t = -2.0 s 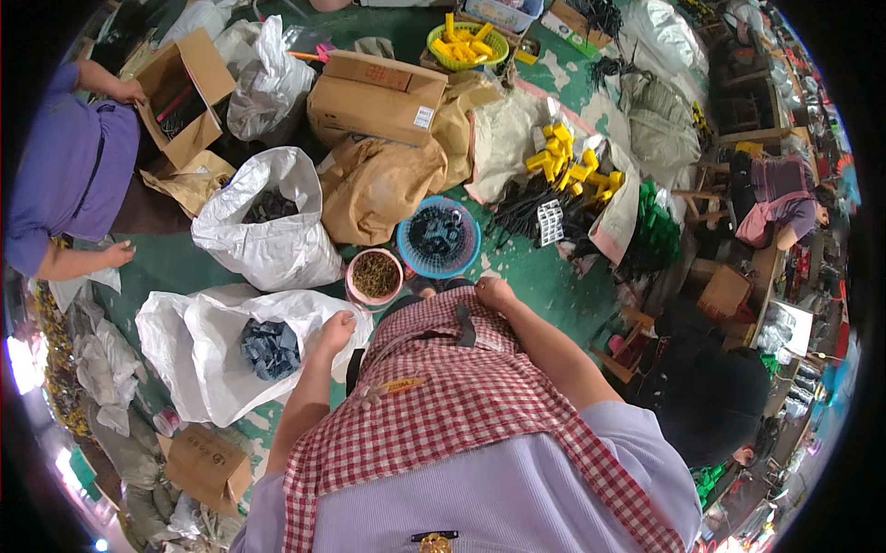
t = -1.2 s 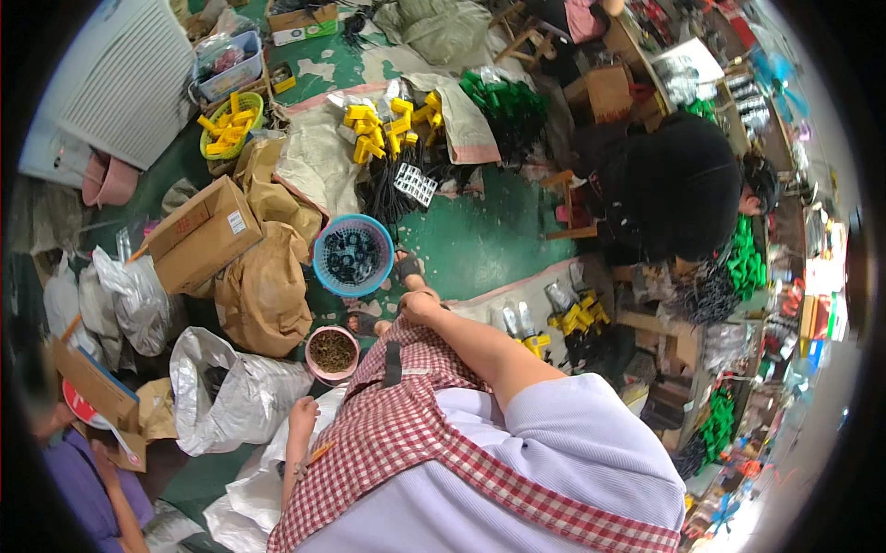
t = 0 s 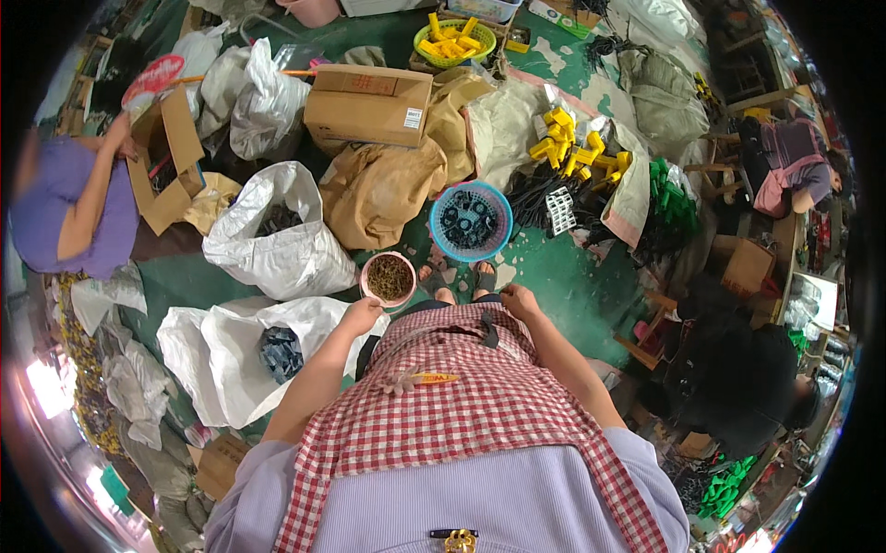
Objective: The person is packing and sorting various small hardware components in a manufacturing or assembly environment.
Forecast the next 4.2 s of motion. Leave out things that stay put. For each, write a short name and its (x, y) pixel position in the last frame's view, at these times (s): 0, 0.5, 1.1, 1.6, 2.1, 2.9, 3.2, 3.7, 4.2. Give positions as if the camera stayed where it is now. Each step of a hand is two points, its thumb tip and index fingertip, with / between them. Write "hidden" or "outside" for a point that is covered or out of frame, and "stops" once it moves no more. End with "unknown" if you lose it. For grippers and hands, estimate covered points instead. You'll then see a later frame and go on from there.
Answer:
left hand: (381, 309)/(376, 305) (391, 328)/(386, 325) (465, 320)/(461, 321) (462, 290)/(459, 287) (534, 399)/(532, 396) (451, 476)/(452, 471) (454, 513)/(462, 503) outside outside
right hand: (501, 294)/(504, 291) (496, 297)/(498, 296) (536, 247)/(538, 249) (516, 234)/(516, 231) (436, 234)/(434, 235) (361, 362)/(359, 354) (329, 483)/(327, 477) (351, 540)/(347, 534) outside

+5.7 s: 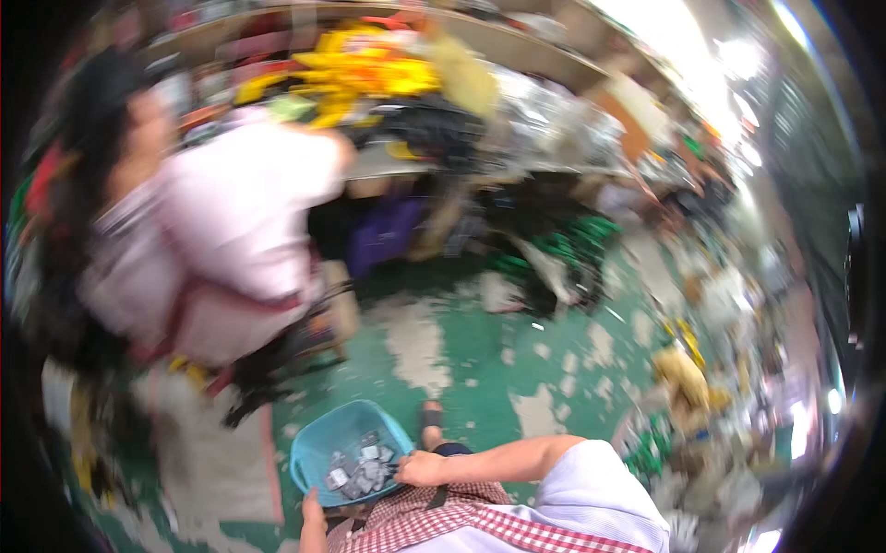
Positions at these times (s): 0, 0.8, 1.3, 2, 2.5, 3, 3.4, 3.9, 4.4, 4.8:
teal plastic basket: (352, 453) (97, 444) (28, 299) hidden hidden hidden hidden hidden hidden hidden
left hand: (314, 488)/(319, 486) (119, 497)/(125, 495) (82, 453)/(86, 451) (59, 389)/(64, 392) (65, 416)/(71, 419) unknown
right hand: (410, 483)/(407, 479) (93, 442)/(88, 433) unknown

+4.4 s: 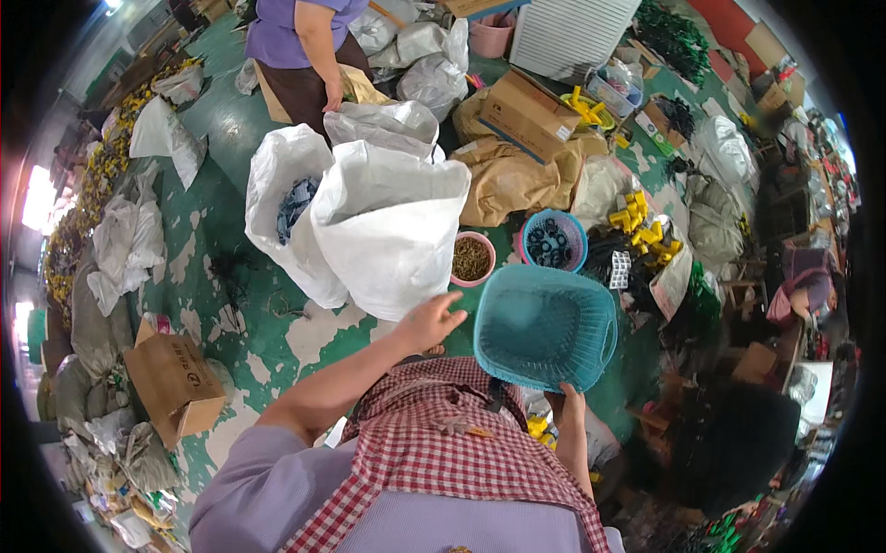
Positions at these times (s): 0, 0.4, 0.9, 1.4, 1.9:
teal plastic basket: (544, 328) (559, 263) (525, 193) (482, 156) (482, 156)
white woven sack of blue-grey parts: (392, 231) (367, 239) (370, 232) (374, 243) (374, 243)
white woven sack of dark grey blocks: (385, 131) (385, 131) (385, 131) (383, 159) (419, 166)
left hand: (462, 319)/(457, 296) (431, 235)/(418, 206) (420, 184)/(417, 170) (412, 174)/(408, 174) (450, 167)/(444, 175)
right hand: (563, 380)/(566, 369) (588, 301)/(589, 297) (545, 225)/(539, 228) (490, 187)/(485, 196) (449, 178)/(454, 168)

